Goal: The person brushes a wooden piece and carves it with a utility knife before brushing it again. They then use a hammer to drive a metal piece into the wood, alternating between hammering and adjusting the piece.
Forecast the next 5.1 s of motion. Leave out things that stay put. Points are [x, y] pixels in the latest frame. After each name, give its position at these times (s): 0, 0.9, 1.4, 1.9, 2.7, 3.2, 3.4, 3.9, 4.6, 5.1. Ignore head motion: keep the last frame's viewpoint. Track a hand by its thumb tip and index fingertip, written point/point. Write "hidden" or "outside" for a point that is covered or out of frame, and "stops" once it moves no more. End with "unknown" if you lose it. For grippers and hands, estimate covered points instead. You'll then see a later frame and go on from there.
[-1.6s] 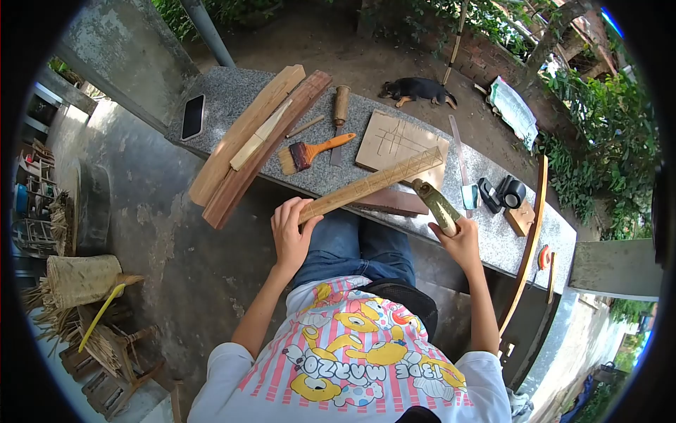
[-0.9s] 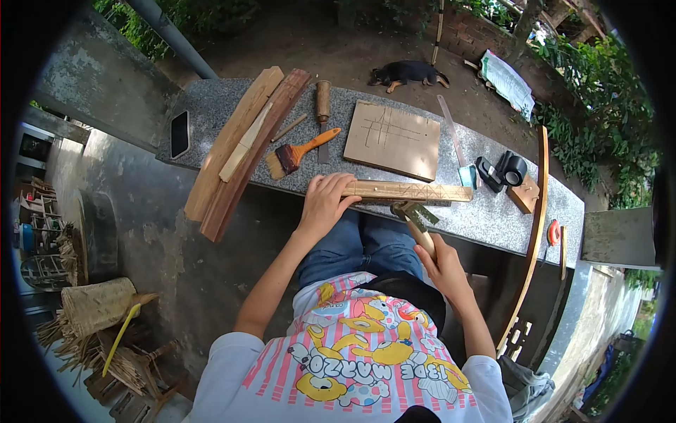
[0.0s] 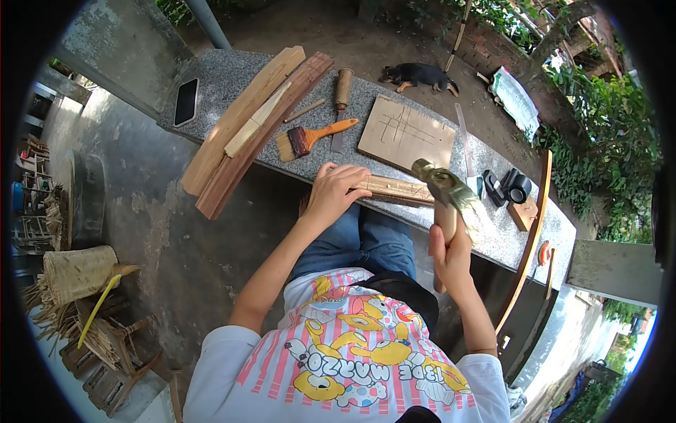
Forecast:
light wooden stick with carved marks: [393, 188] [397, 191] [401, 190] [401, 189] [408, 187] [412, 170] [413, 167] [420, 157] [408, 185] [410, 180]
claw hammer with wooden handle: [446, 220] [455, 212] [474, 242] [449, 239] [430, 233] [418, 236] [418, 236] [430, 245] [430, 249] [418, 232]
left hand: [369, 195]/[367, 173] [369, 196]/[367, 173] [363, 194]/[359, 172] [365, 192]/[361, 170] [366, 189]/[360, 166] [363, 177]/[357, 167] [363, 173]/[356, 163] [365, 180]/[366, 206] [372, 210]/[368, 237] [373, 209]/[367, 239]
right hand: [428, 225]/[436, 224] [439, 222]/[448, 221] [467, 249]/[461, 257] [442, 245]/[443, 250] [423, 243]/[431, 244] [412, 246]/[424, 248] [411, 246]/[424, 248] [418, 255]/[431, 251] [419, 256]/[431, 254] [412, 245]/[424, 237]

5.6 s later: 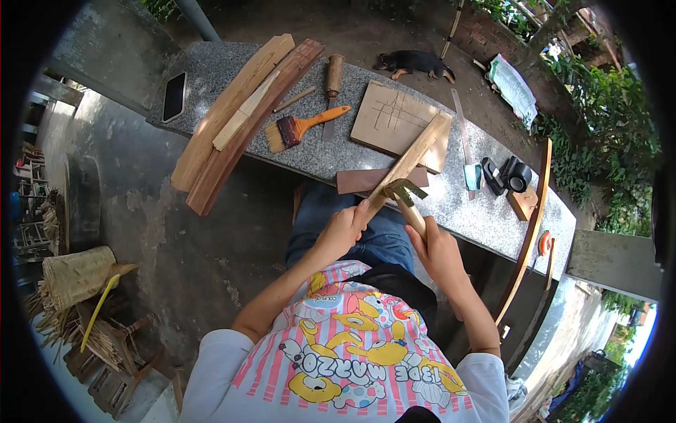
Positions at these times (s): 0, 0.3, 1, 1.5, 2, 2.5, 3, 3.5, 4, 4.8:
light wooden stick with carved marks: [405, 166] [403, 166] [397, 170] [384, 168] [378, 168] [378, 156] [378, 144] [389, 188] [391, 178] [394, 165]
claw hammer with wooden handle: [415, 219] [423, 220] [443, 225] [452, 236] [464, 244] [478, 245] [486, 222] [498, 274] [494, 276] [465, 214]
left hand: [366, 200]/[360, 230] [366, 200]/[360, 230] [361, 193]/[361, 229] [358, 198]/[363, 217] [352, 194]/[361, 214] [354, 188]/[362, 197] [354, 195]/[353, 182] [314, 207]/[336, 187] unknown
right hand: [408, 232]/[425, 228] [409, 232]/[427, 229] [433, 233]/[442, 238] [444, 242]/[442, 248] [479, 227]/[444, 219] [447, 251]/[463, 230] [459, 229]/[457, 208] [485, 285]/[482, 274] [473, 281]/[472, 277] [428, 204]/[433, 213]

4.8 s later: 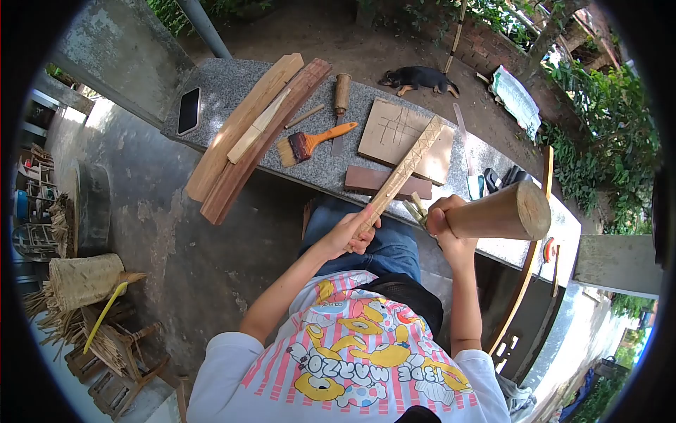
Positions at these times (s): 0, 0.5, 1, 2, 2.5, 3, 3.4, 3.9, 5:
light wooden stick with carved marks: [399, 177] [388, 185] [388, 182] [392, 180] [393, 173] [383, 175] [389, 166] stops
claw hammer with wooden handle: [465, 219] [423, 163] [417, 142] [412, 143] [417, 138] [399, 125] [397, 111] [393, 113] [402, 113]
left hand: [368, 205]/[378, 228] [370, 203]/[376, 229] [370, 206]/[371, 231] [370, 203]/[372, 227] [373, 198]/[376, 224] [388, 203]/[376, 214] [381, 204]/[374, 207] stops
right hand: [430, 211]/[435, 219] [395, 178]/[398, 185] [390, 151]/[392, 167] [388, 144]/[394, 161] [389, 137]/[398, 157] [376, 133]/[384, 147] [375, 123]/[386, 129] [371, 122]/[385, 127] [376, 125]/[386, 130]

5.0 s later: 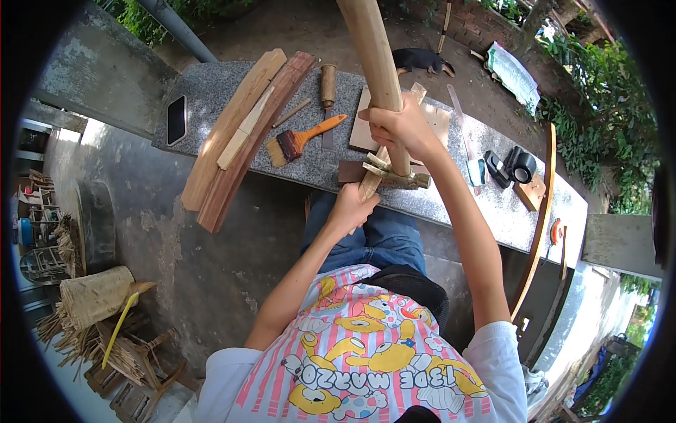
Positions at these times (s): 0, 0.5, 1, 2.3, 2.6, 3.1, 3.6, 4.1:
light wooden stick with carved marks: [382, 155] [396, 137] [395, 136] [381, 144] [383, 146] [376, 149] stops
claw hammer with wooden handle: [388, 104] [441, 139] [439, 142] [449, 162] [448, 135] [429, 118] stops
left hand: [377, 197]/[372, 201] [378, 199]/[372, 204] [385, 199]/[373, 204] [390, 203]/[366, 209] [387, 201]/[368, 209] stops
right hand: [361, 119]/[372, 123] [406, 148]/[412, 152] [400, 155]/[405, 160] [406, 167]/[418, 172] [422, 130]/[433, 145] [409, 104]/[420, 112] [404, 103]/[418, 111] [409, 103]/[420, 113]

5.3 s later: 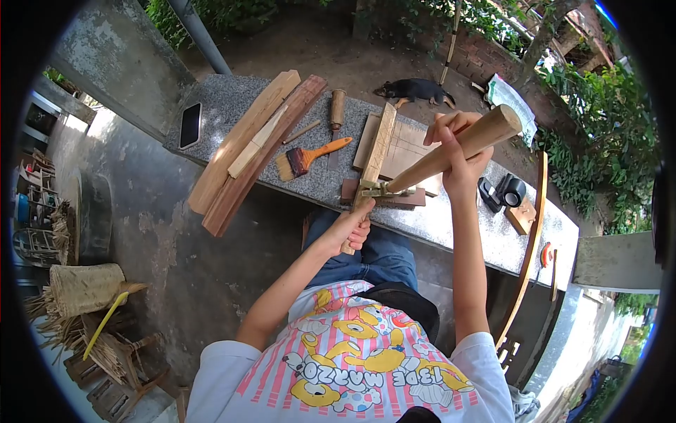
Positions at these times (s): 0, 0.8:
claw hammer with wooden handle: [439, 159] [445, 196]
right hand: [440, 134]/[452, 131] [490, 205]/[495, 203]

